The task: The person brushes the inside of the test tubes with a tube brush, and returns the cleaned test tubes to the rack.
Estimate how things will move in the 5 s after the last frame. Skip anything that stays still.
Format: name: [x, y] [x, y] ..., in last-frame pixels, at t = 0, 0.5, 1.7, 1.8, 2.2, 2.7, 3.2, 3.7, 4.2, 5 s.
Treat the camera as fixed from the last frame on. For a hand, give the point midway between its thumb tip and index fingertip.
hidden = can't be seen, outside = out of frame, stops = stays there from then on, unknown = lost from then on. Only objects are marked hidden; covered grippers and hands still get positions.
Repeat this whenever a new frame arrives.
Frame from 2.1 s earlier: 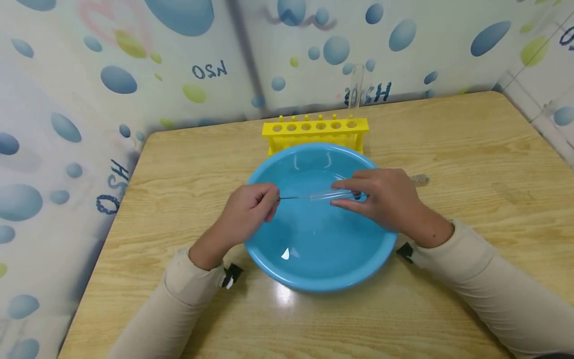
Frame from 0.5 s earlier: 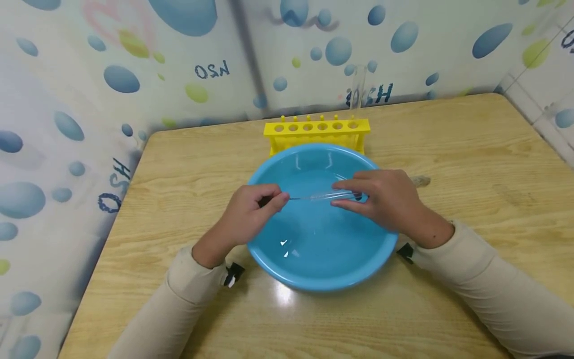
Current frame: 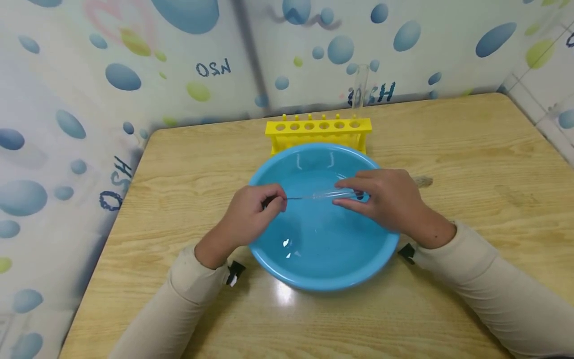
wire-handled tube brush: [345, 193] [344, 193] [335, 194] [331, 193] [324, 193] [309, 198] [293, 201] [279, 203] [286, 202] [297, 202]
left hand: [277, 204] [276, 203] [267, 203] [262, 199] [257, 200] [249, 210] [225, 214] [211, 216] [223, 220] [236, 219]

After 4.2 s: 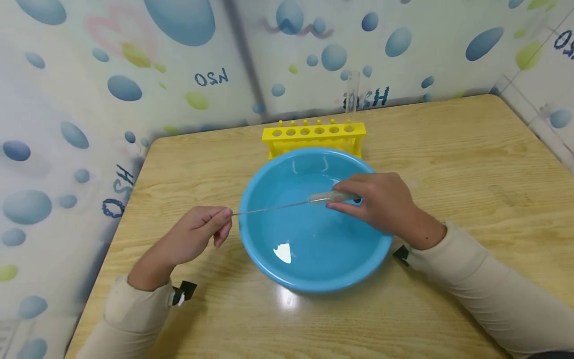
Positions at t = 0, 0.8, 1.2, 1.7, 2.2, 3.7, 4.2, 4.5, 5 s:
wire-handled tube brush: [283, 206] [293, 206] [315, 203] [334, 199] [342, 198] stops
left hand: [221, 225] [234, 223] [254, 222] [274, 218] [282, 217] [278, 209] [281, 210] [281, 221] [280, 219]

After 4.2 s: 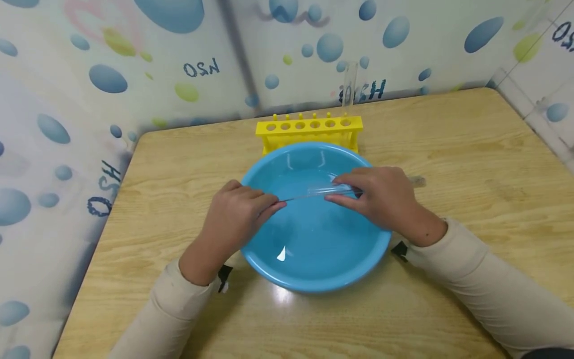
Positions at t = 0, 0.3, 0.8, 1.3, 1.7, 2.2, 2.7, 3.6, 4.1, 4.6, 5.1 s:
wire-handled tube brush: [340, 190] [339, 195] [339, 193] [327, 195] [311, 198] [292, 203] [274, 206] [279, 192] [299, 193] [318, 191] [337, 190]
left hand: [276, 207] [277, 219] [275, 217] [258, 213] [246, 218] [228, 224] [208, 225] [219, 205] [237, 209] [257, 205] [275, 206]

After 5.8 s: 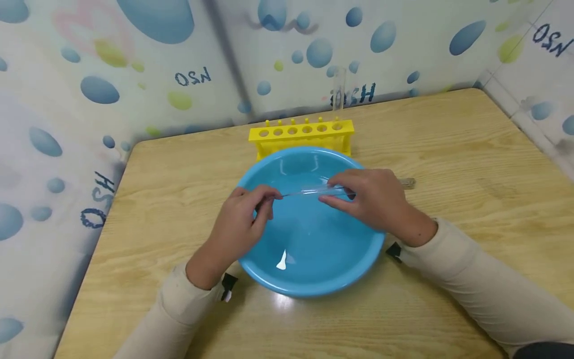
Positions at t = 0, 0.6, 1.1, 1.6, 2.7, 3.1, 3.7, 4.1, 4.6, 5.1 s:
wire-handled tube brush: [333, 190] [333, 192] [332, 191] [332, 190] [335, 192] [335, 192] [333, 195] [333, 196] [331, 197] [325, 199]
left hand: [273, 200] [279, 203] [269, 196] [266, 197] [267, 202] [270, 201] [266, 209] [270, 212] [264, 216] [257, 211]

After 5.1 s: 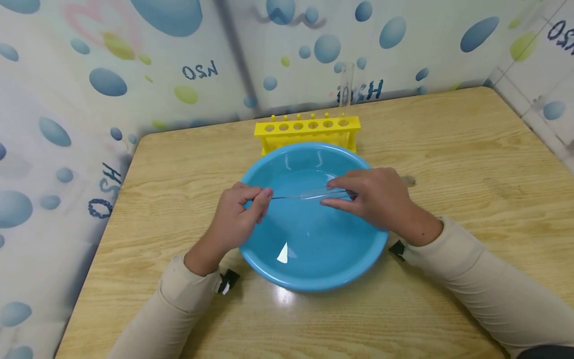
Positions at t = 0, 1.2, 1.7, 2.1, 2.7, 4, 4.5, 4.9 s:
wire-handled tube brush: [329, 194] [290, 198] [270, 203] [267, 202] [275, 202] [290, 199] [313, 198] [330, 193]
left hand: [261, 205] [225, 207] [205, 214] [202, 217] [217, 221] [235, 209] [261, 211] [278, 208]

